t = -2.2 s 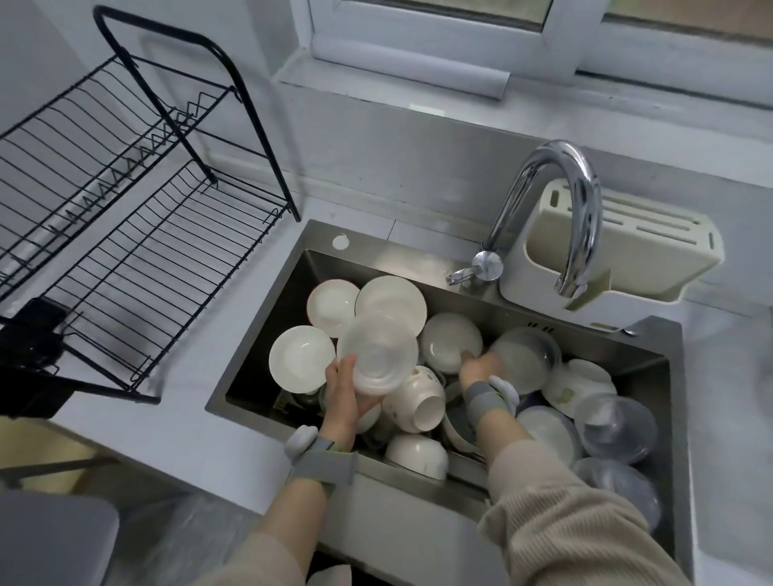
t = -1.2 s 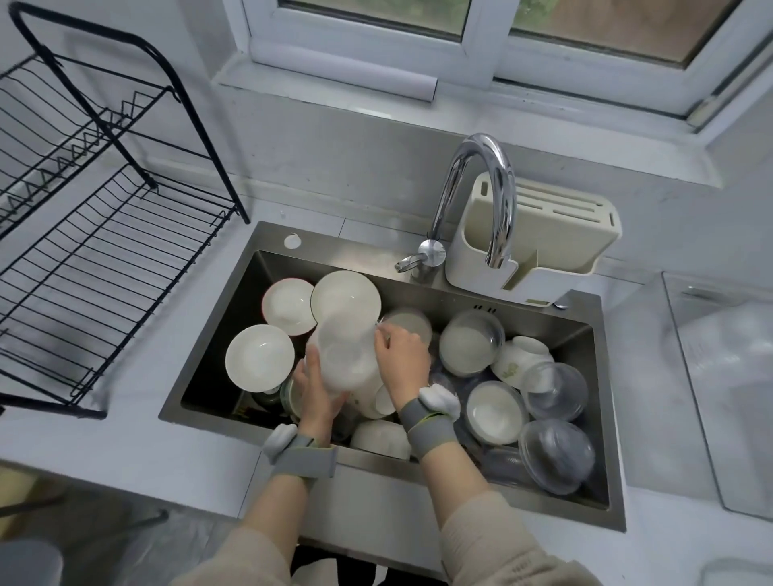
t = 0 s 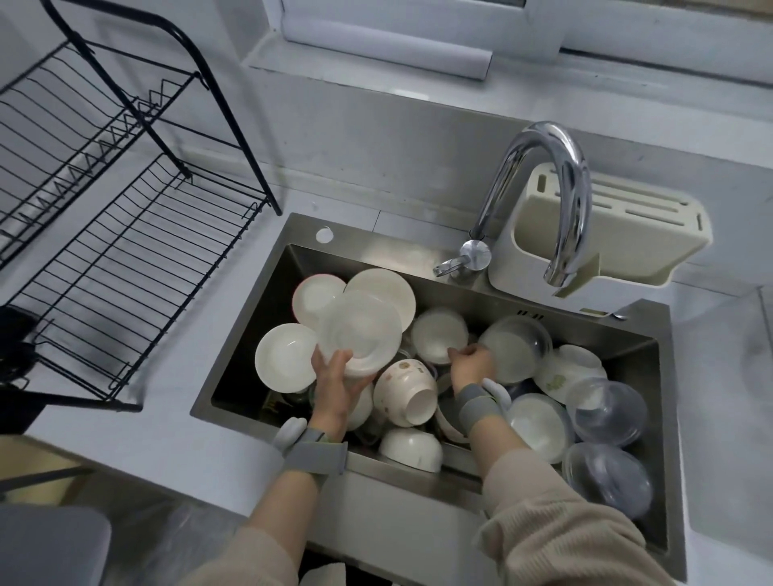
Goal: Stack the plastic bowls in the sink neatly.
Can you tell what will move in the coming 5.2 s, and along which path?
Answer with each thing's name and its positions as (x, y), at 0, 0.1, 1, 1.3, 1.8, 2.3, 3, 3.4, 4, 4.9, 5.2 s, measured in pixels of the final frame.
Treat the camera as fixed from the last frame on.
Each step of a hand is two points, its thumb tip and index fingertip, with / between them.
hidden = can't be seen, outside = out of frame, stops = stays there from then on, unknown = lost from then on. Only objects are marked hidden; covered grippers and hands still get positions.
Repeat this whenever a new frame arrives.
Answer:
tall stack of clear plastic bowls: (359, 333) (359, 337) (364, 362) (372, 361) (363, 362) (346, 331) (355, 343) (357, 351) (385, 358) stops
clear plastic bowl: (440, 335) (440, 335) (445, 336) (433, 313) (370, 346) hidden hidden hidden hidden hidden hidden
clear plastic bowl: hidden hidden hidden hidden (440, 339) (440, 339) (446, 339) (454, 343) (491, 345) (406, 351) (395, 351)
left hand: (351, 351)/(334, 336) (354, 355)/(336, 340) (356, 378)/(334, 356) (370, 371)/(330, 359) (334, 360)/(339, 352) (350, 353)/(324, 339) (353, 361)/(328, 346) (355, 370)/(330, 354) (383, 376)/(353, 360) (378, 369)/(357, 356) (402, 372)/(355, 347)
right hand: (450, 349)/(455, 357) (446, 350)/(458, 357) (461, 345)/(462, 353) (449, 321)/(439, 326) (409, 345)/(408, 317) (441, 357)/(449, 347) (450, 355)/(457, 366) (469, 364)/(470, 367) (505, 365)/(502, 362) (431, 351)/(434, 347) (432, 350)/(432, 354)

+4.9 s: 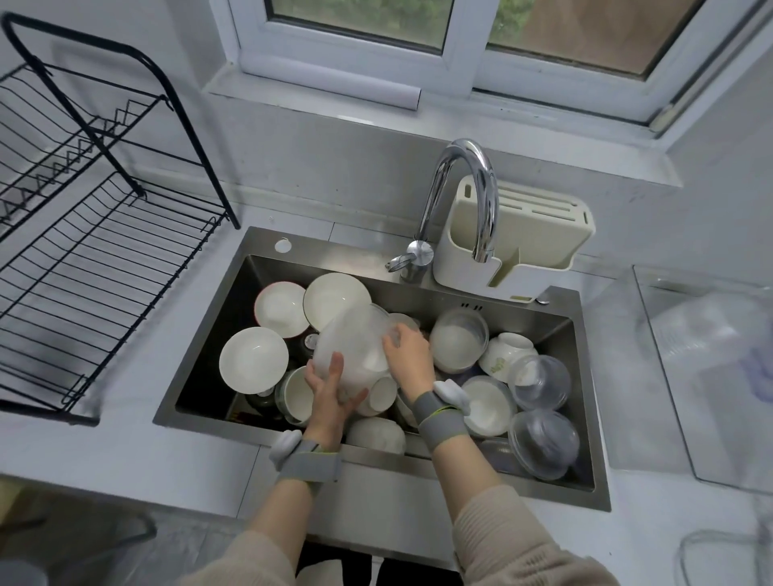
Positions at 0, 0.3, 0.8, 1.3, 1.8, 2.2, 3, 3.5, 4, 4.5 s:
tall stack of clear plastic bowls: (350, 350) (349, 347) (339, 328) (332, 324) (331, 334) (327, 343) (330, 354) (327, 354) (332, 344) (330, 354)
clear plastic bowl: hidden hidden hidden hidden hidden hidden (418, 321) (349, 332) (339, 331) hidden
left hand: (342, 350)/(321, 350) (364, 353)/(319, 339) (332, 340)/(307, 330) (325, 336)/(298, 327) (324, 346)/(296, 334) (317, 354)/(289, 344) (322, 363)/(289, 353) (317, 351)/(296, 351) (323, 349)/(310, 349) (301, 344)/(299, 342)
right hand: (388, 337)/(391, 336) (389, 336)/(389, 341) (398, 307)/(381, 323) (412, 351)/(422, 337) (406, 360)/(400, 354) (396, 364)/(393, 360) (398, 334)/(403, 332) (338, 350)/(339, 353) (326, 351)/(316, 337) (329, 356)/(331, 339)

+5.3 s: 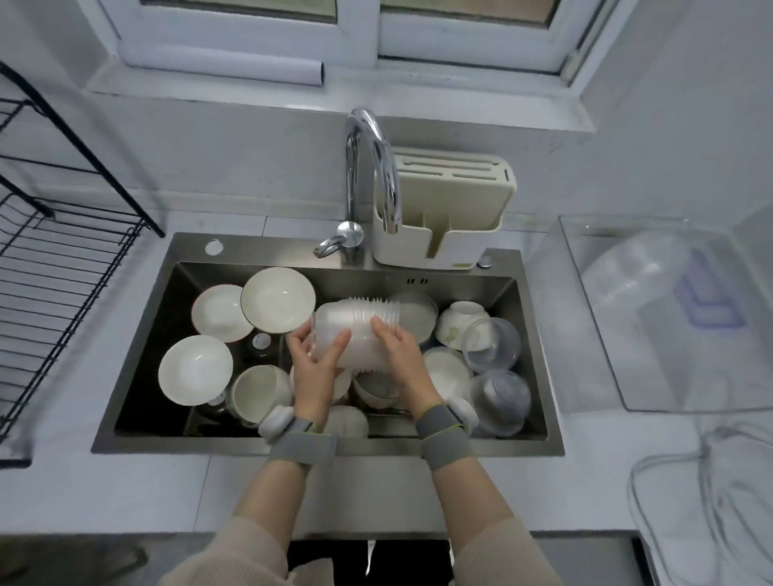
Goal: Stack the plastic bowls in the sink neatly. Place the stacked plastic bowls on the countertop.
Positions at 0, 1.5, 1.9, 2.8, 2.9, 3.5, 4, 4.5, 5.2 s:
tall stack of clear plastic bowls: (355, 335) (639, 304) (636, 325) (646, 326) (646, 324) (652, 337) stops
clear plastic bowl: (490, 344) (490, 344) (490, 344) (490, 344) (490, 344) (490, 344) (490, 344) (479, 305) (533, 244)
left hand: (344, 332)/(312, 321) (685, 314)/(669, 256) (671, 346)/(657, 280) (664, 356)/(648, 286) (657, 348)/(647, 285) (541, 284)/(549, 270) (438, 365)/(438, 365) (479, 295)/(473, 317) (561, 234)/(514, 234)
right hand: (368, 323)/(367, 340) (673, 323)/(646, 319) (658, 349)/(647, 345) (691, 299)/(710, 309) (697, 297)/(716, 304) (586, 276)/(583, 259) (467, 373)/(462, 358) (501, 311)/(517, 305) (667, 305)/(683, 281)

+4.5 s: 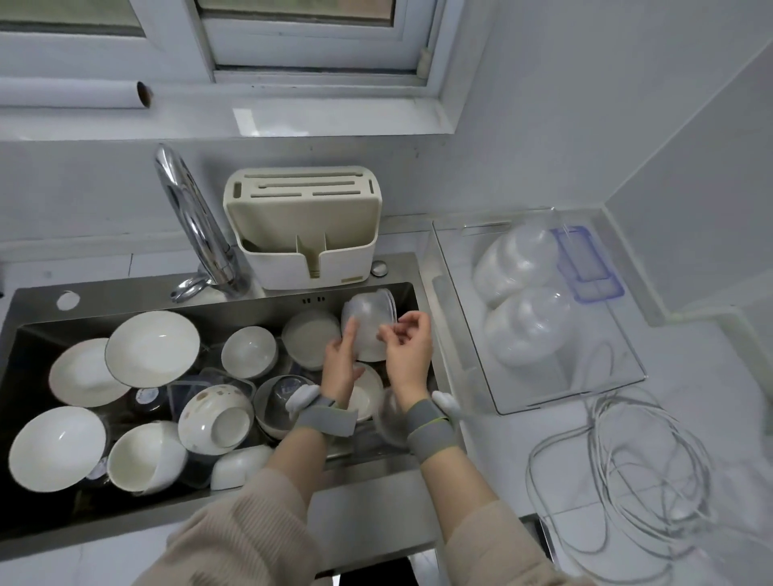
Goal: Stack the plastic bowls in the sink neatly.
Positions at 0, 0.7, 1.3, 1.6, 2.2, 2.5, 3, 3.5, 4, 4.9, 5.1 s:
clear plastic bowl: (370, 321) (401, 258) (483, 264) (487, 265) (557, 290) (546, 310) (542, 308) hidden hidden hidden hidden
short stack of clear plastic bowls: (393, 419) (393, 419) (393, 419) (393, 419) (393, 419) hidden hidden hidden (397, 408) (373, 359) (368, 359)
left hand: (357, 317)/(363, 335) (407, 257)/(379, 252) (526, 274)/(479, 243) (532, 274)/(487, 242) (588, 311)/(564, 249) (576, 339)/(556, 277) (552, 314)/(549, 280) (345, 336)/(349, 331) (318, 377)/(308, 348) (357, 349)/(360, 352) (345, 346)/(349, 352)
right hand: (384, 329)/(397, 321) (528, 305)/(538, 280) (571, 287)/(588, 302) (572, 307)/(580, 318) (625, 298)/(608, 293) (580, 313)/(581, 306) (591, 304)/(595, 292) (403, 365)/(397, 345) (373, 420)/(391, 369) (355, 361)/(385, 340) (350, 361)/(376, 344)

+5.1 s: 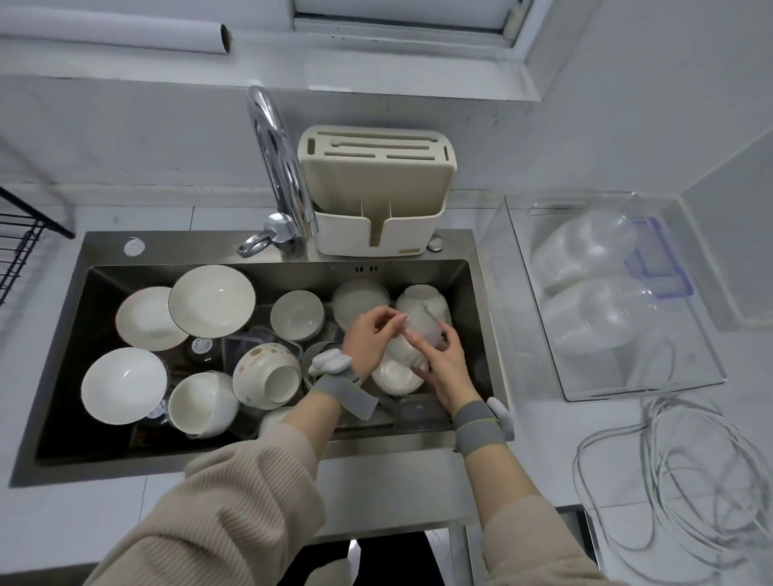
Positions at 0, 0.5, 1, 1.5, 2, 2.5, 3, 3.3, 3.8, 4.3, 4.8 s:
short stack of clear plastic bowls: (414, 333) (405, 356) (382, 353) (358, 340) (330, 344) (336, 353) (337, 352) (337, 352) (350, 357) (350, 341) (330, 335)
clear plastic bowl: hidden hidden hidden hidden hidden hidden (395, 376) (389, 370) (361, 362) hidden hidden
left hand: (404, 316)/(406, 323) (351, 306)/(353, 293) (351, 347)/(369, 345) (330, 332)/(306, 324) (313, 346)/(299, 340) (317, 347)/(306, 344) (322, 338)/(313, 345) (322, 336)/(309, 340) (345, 360)/(321, 338) (330, 348)/(323, 337) (301, 342)/(303, 332)
right hand: (407, 332)/(430, 319) (413, 340)/(421, 341) (391, 334)/(365, 336) (378, 333)/(353, 335) (387, 380)/(405, 371) (399, 411)/(430, 378) (390, 346)/(396, 366) (398, 336)/(389, 366) (374, 326)/(364, 367) (373, 333)/(376, 341) (360, 327)/(368, 323)

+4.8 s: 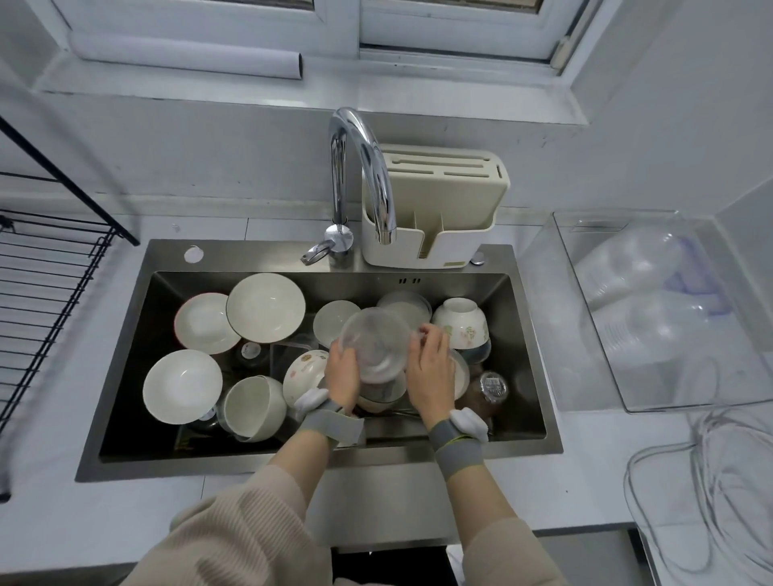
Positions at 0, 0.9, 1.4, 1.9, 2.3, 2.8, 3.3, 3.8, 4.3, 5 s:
short stack of clear plastic bowls: (376, 344) (369, 349) (376, 350) (363, 338) (363, 342) (370, 345) (377, 333) (370, 339) (361, 338) (371, 336)
clear plastic bowl: (444, 375) (440, 374) (399, 318) hidden hidden hidden hidden hidden hidden hidden
clear plastic bowl: hidden hidden (446, 375) (446, 375) (438, 374) (440, 373) (384, 323) hidden hidden hidden
clear plastic bowl: hidden hidden hidden hidden hidden hidden (445, 379) (445, 379) (438, 378) (377, 321)
left hand: (353, 348)/(353, 339) (349, 366)/(343, 350) (357, 329)/(352, 337) (336, 338)/(332, 327) (341, 343)/(335, 334) (353, 340)/(343, 335) (345, 318)/(349, 328) (347, 340)/(341, 332) (342, 347)/(332, 338) (347, 326)/(339, 333)
right hand: (415, 335)/(420, 331) (422, 383)/(428, 387) (387, 364)/(384, 354) (409, 367)/(411, 347) (434, 397)/(428, 394) (436, 381)/(435, 375) (370, 369)/(361, 351) (401, 363)/(402, 335) (435, 395)/(426, 387) (366, 360)/(363, 349)

